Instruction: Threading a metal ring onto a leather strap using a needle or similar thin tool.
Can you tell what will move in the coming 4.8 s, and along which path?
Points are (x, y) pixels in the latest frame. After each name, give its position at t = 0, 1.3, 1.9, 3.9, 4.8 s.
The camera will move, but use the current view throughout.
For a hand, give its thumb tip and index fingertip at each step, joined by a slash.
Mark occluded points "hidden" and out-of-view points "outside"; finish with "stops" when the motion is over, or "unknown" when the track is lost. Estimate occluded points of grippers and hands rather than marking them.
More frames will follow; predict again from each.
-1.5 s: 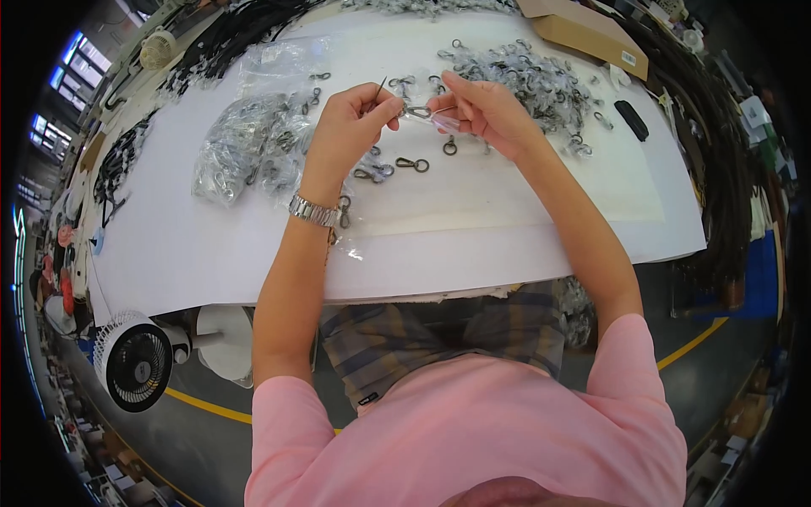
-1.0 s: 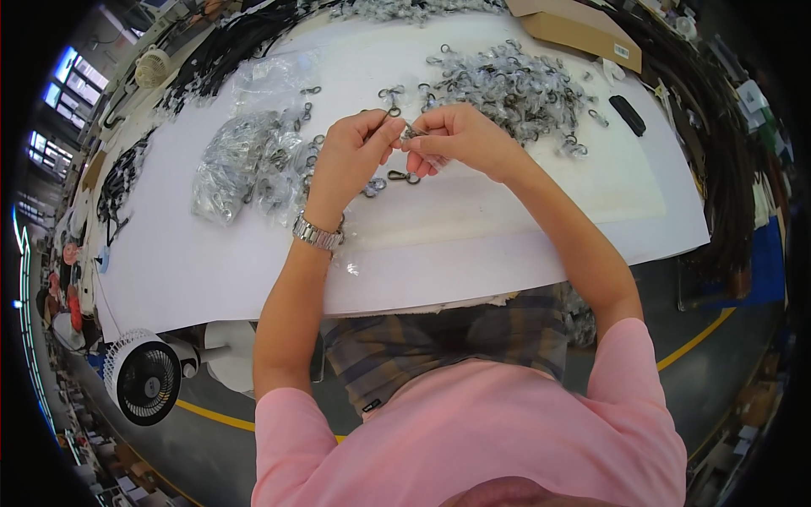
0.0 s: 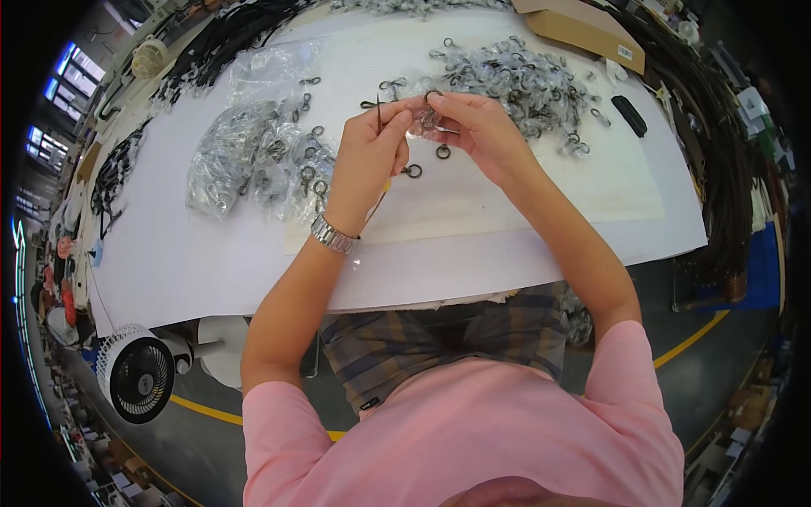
thin awl with yellow grip and cord: (379, 117) (380, 113) (382, 118) hidden (334, 90)
metal snap hook with plastic sleeve: (431, 109) (413, 116) (426, 112) (421, 113) hidden
left hand: (414, 113)/(421, 112) (411, 119)/(416, 116) (418, 115)/(416, 123) (414, 126)/(431, 113) (346, 90)/(361, 89)
right hand: (439, 95)/(419, 105) (462, 82)/(436, 91) (448, 91)/(422, 99) (431, 115)/(432, 138) (383, 163)/(389, 160)

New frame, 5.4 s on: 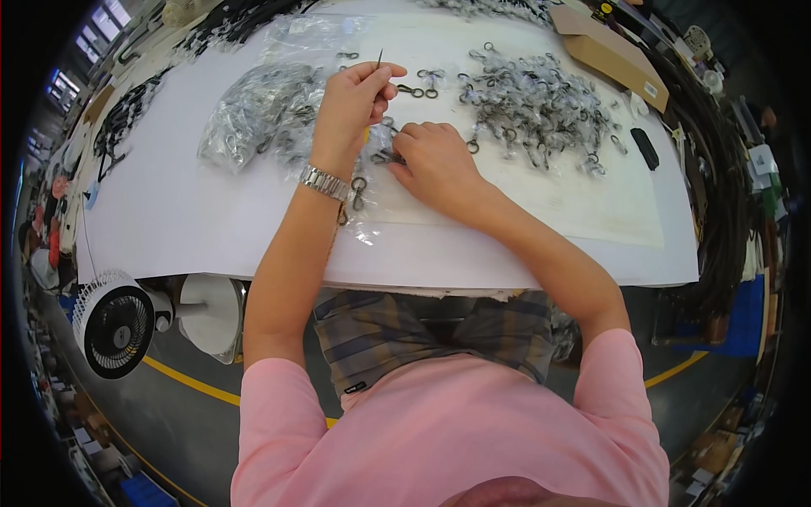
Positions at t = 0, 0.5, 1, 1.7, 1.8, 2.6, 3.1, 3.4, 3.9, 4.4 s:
thin awl with yellow grip and cord: (379, 63) (409, 88) (425, 98) (433, 104) (435, 105) (409, 92) stops
metal snap hook with plastic sleeve: (385, 157) (441, 110) (451, 106) (455, 113) (457, 117) (452, 115) (453, 106) (449, 106) (450, 104) (450, 99)
left hand: (391, 67)/(404, 71) (432, 99)/(428, 109) (449, 110)/(447, 123) (454, 117)/(456, 125) (456, 122)/(456, 128) (445, 102)/(453, 104) (443, 100)/(442, 101) stops
right hand: (393, 163)/(404, 147) (455, 100)/(449, 106) (466, 94)/(460, 102) (471, 99)/(455, 101) (476, 98)/(456, 102) (493, 88)/(469, 93) (486, 91)/(465, 88) (494, 87)/(469, 87) (495, 85)/(474, 84) (490, 89)/(467, 84)

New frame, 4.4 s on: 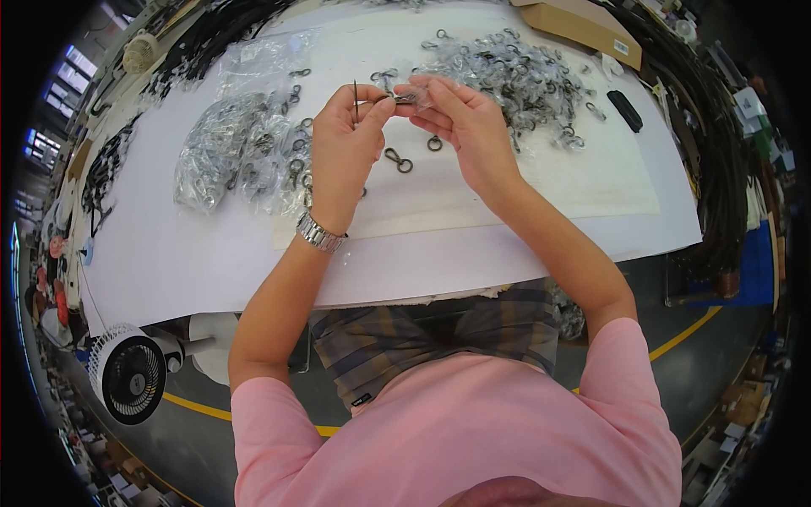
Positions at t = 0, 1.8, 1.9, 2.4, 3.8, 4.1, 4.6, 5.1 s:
thin awl with yellow grip and cord: (356, 104) hidden hidden hidden (367, 99) (371, 104) (389, 115) (380, 113)
metal snap hook with plastic sleeve: (356, 190) (356, 190) (356, 190) (356, 190) (399, 111) (408, 106) (418, 118) (415, 119)
left hand: (391, 99)/(389, 102) (369, 100)/(378, 100) (377, 103)/(386, 104) (401, 118)/(417, 100) (394, 111)/(386, 130) (396, 103)/(400, 124) (418, 126)/(429, 135) (411, 120)/(416, 128)
right hand: (439, 81)/(416, 79) (419, 112)/(418, 129) (421, 110)/(419, 129) (421, 109)/(420, 128) (413, 100)/(411, 109) (418, 92)/(415, 105) (436, 75)/(436, 91) (436, 83)/(414, 94)

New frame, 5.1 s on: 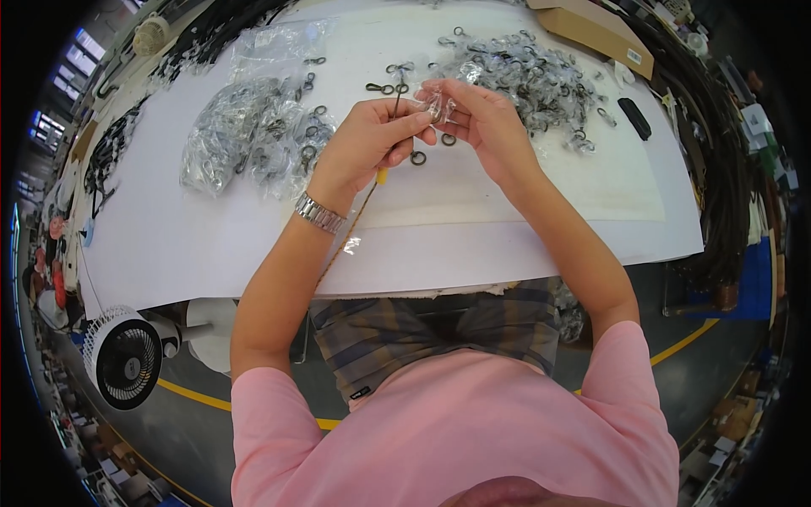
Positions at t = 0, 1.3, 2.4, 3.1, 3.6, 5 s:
thin awl with yellow grip and cord: (397, 104) (354, 96) (379, 103) (377, 102) (368, 91) hidden
metal snap hook with plastic sleeve: (433, 112) (421, 94) (434, 95) (432, 91) (429, 105) (431, 108)
left hand: (427, 113)/(432, 122) (409, 91)/(403, 95) (424, 104)/(415, 112) (420, 99)/(414, 113) (405, 81)/(410, 97) (419, 119)/(439, 98)
right hand: (455, 78)/(431, 87) (463, 75)/(443, 88) (460, 79)/(436, 87) (455, 84)/(429, 89) (442, 87)/(426, 102) (435, 112)/(440, 135)

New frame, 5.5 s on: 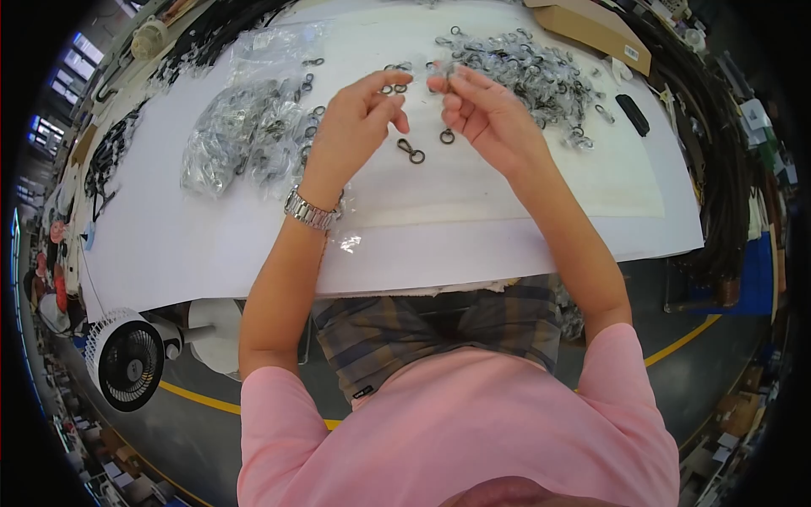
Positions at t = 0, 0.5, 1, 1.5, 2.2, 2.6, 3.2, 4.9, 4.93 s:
thin awl with yellow grip and cord: hidden (332, 61) (365, 79) (371, 86) (379, 109) (396, 107) (387, 103) (359, 97) (360, 96)
metal snap hook with plastic sleeve: hidden (365, 125) (399, 98) (405, 101) (410, 123) (415, 132) (423, 94) (412, 97) (413, 97)
left hand: (399, 97)/(414, 90) (340, 66)/(355, 67) (389, 85)/(391, 97) (389, 92)/(389, 112) (400, 105)/(388, 122) (406, 106)/(400, 108) (423, 110)/(428, 114) (402, 92)/(403, 94) (403, 92)/(404, 94)
right hand: (448, 85)/(434, 94) (375, 131)/(382, 123) (409, 98)/(413, 94) (414, 122)/(419, 128) (412, 124)/(412, 141) (413, 122)/(407, 143) (432, 78)/(414, 97) (455, 70)/(431, 75) (455, 70)/(431, 74)

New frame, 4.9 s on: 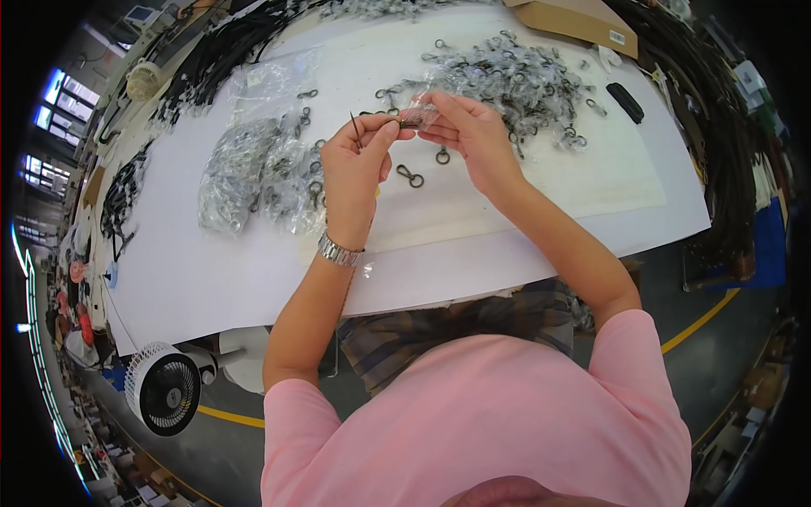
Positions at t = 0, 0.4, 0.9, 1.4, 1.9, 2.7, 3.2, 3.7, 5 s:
thin awl with yellow grip and cord: (356, 131) (373, 136) (367, 125) (374, 131) hidden hidden (322, 104) (368, 121) (388, 133)
metal snap hook with plastic sleeve: (405, 124) (417, 122) (413, 127) (400, 140) (394, 135) (433, 97) hidden hidden hidden
metal snap hook with plastic sleeve: hidden hidden hidden hidden hidden hidden (351, 164) (399, 133) (412, 138)
left hand: (395, 122)/(397, 122) (407, 127)/(405, 140) (391, 118)/(397, 132) (400, 129)/(402, 133) (370, 122)/(385, 116) (376, 119)/(390, 110) (331, 105)/(346, 102) (386, 129)/(386, 133) (415, 142)/(422, 143)
right hand: (442, 93)/(421, 98) (438, 100)/(416, 102) (421, 117)/(405, 105) (411, 149)/(405, 150) (414, 141)/(411, 157) (439, 97)/(424, 104) (369, 172)/(372, 162) (410, 123)/(411, 128) (417, 116)/(408, 130)

